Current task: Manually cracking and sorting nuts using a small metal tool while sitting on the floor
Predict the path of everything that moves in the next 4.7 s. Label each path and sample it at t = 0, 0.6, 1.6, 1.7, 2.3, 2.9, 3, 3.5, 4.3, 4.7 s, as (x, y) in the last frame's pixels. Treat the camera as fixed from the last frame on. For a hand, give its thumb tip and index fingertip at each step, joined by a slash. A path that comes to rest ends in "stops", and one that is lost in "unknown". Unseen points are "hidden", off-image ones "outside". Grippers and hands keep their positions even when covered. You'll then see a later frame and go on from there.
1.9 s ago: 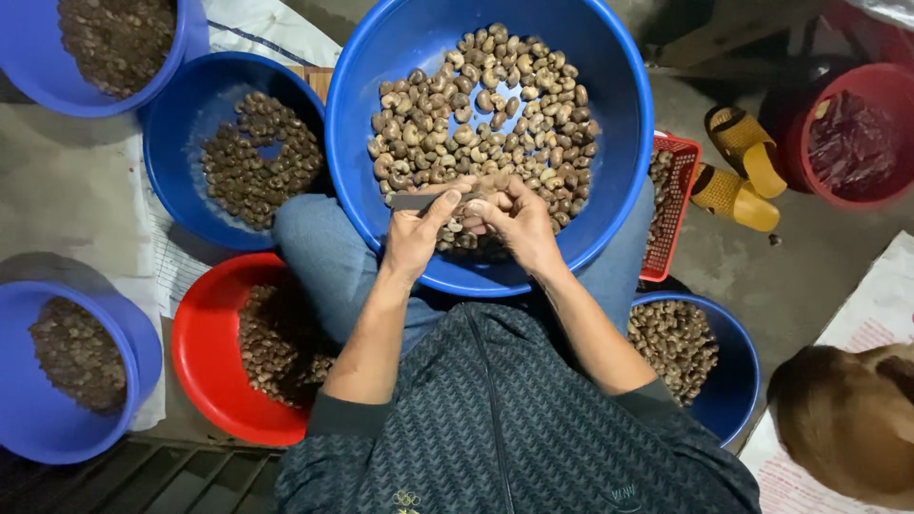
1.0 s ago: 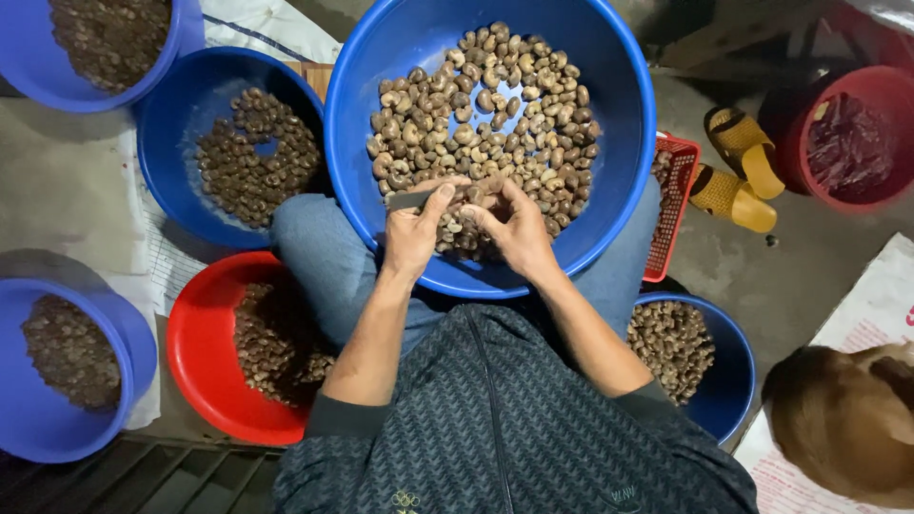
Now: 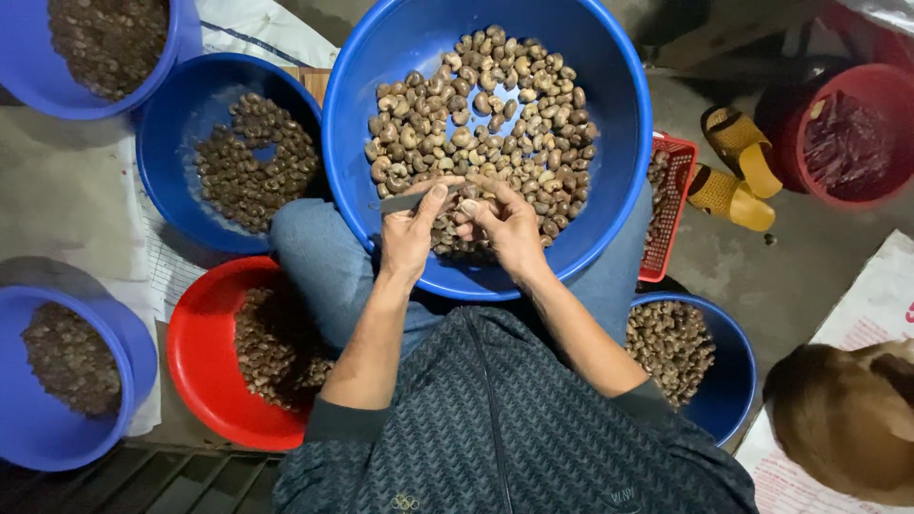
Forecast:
small flat metal blade: (417, 201) (422, 200) (418, 196) (420, 198) (417, 197) (418, 201) (422, 201) (421, 198) (387, 168) (388, 178)
left hand: (443, 188)/(454, 181) (455, 194)/(466, 187) (447, 185)/(460, 180) (450, 186)/(462, 181) (448, 190)/(457, 184) (452, 188)/(460, 182) (452, 190)/(459, 184) (445, 185)/(456, 177) (413, 158)/(420, 150) (415, 167)/(418, 159)
right hand: (470, 205)/(472, 180) (474, 195)/(472, 174) (466, 208)/(473, 174) (465, 208)/(473, 172) (471, 202)/(473, 174) (470, 207)/(474, 178) (470, 206)/(475, 178) (678, 211)/(703, 196) (702, 290)/(725, 283) (480, 163)/(474, 136)

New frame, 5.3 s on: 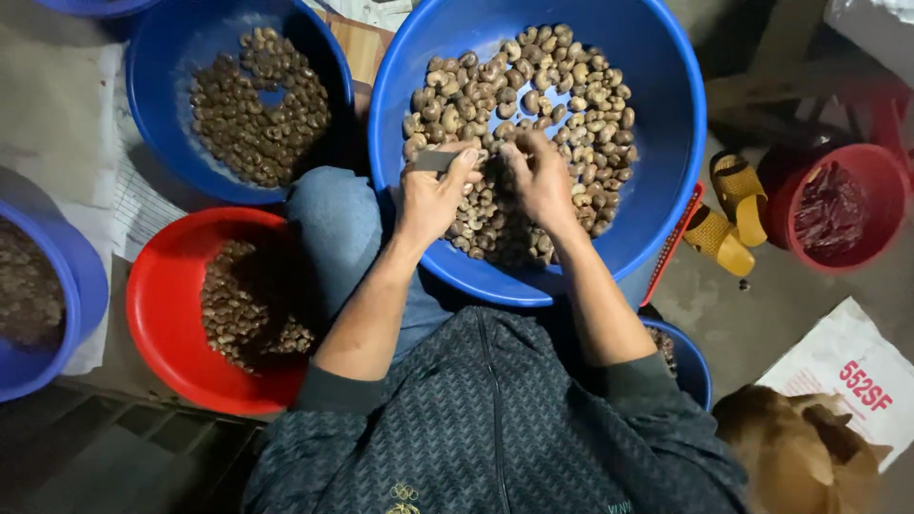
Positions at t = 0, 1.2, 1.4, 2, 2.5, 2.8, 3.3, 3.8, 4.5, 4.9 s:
small flat metal blade: (444, 161) (473, 177) (473, 181) (468, 177) (466, 177) (459, 172) (472, 181) (469, 179) (452, 170) (446, 159)
brown cashew nut: hidden (515, 179) (515, 181) (516, 179) (514, 180) (508, 180) (510, 182) (514, 181) (548, 182) hidden
left hand: (473, 154)/(476, 147) (506, 179)/(513, 172) (508, 183)/(512, 177) (503, 177)/(513, 169) (499, 173)/(508, 165) (491, 170)/(498, 163) (509, 180)/(514, 174) (504, 180)/(510, 172) (489, 165)/(497, 157) (473, 155)/(479, 145)
right hand: (505, 149)/(508, 145) (506, 192)/(520, 162) (507, 195)/(520, 165) (514, 194)/(517, 162) (506, 193)/(517, 158) (499, 193)/(508, 165) (513, 186)/(512, 166) (513, 190)/(520, 169) (551, 183)/(558, 167) (729, 256)/(740, 250)

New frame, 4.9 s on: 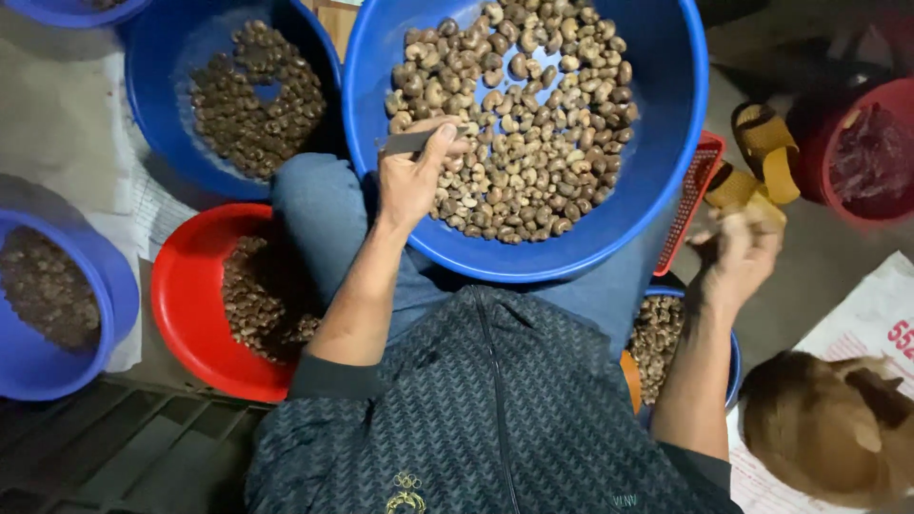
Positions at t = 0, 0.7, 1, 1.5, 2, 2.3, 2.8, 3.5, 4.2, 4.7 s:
small flat metal blade: (420, 140) (419, 145) (425, 147) (428, 149) (403, 147) (407, 154) (421, 159) stops
left hand: (446, 133)/(453, 121) (446, 133)/(453, 126) (452, 139)/(458, 133) (451, 146)/(456, 140) (434, 134)/(442, 126) (442, 143)/(456, 132) (456, 154)/(464, 144) stops
right hand: (735, 217)/(747, 211) (723, 258)/(750, 260) (617, 122)/(621, 99) (494, 84)/(502, 67) (484, 99)/(485, 94) (485, 150)/(482, 116) (478, 158)/(479, 127) (474, 165)/(479, 132) (482, 162)/(489, 128) (477, 166)/(487, 134)

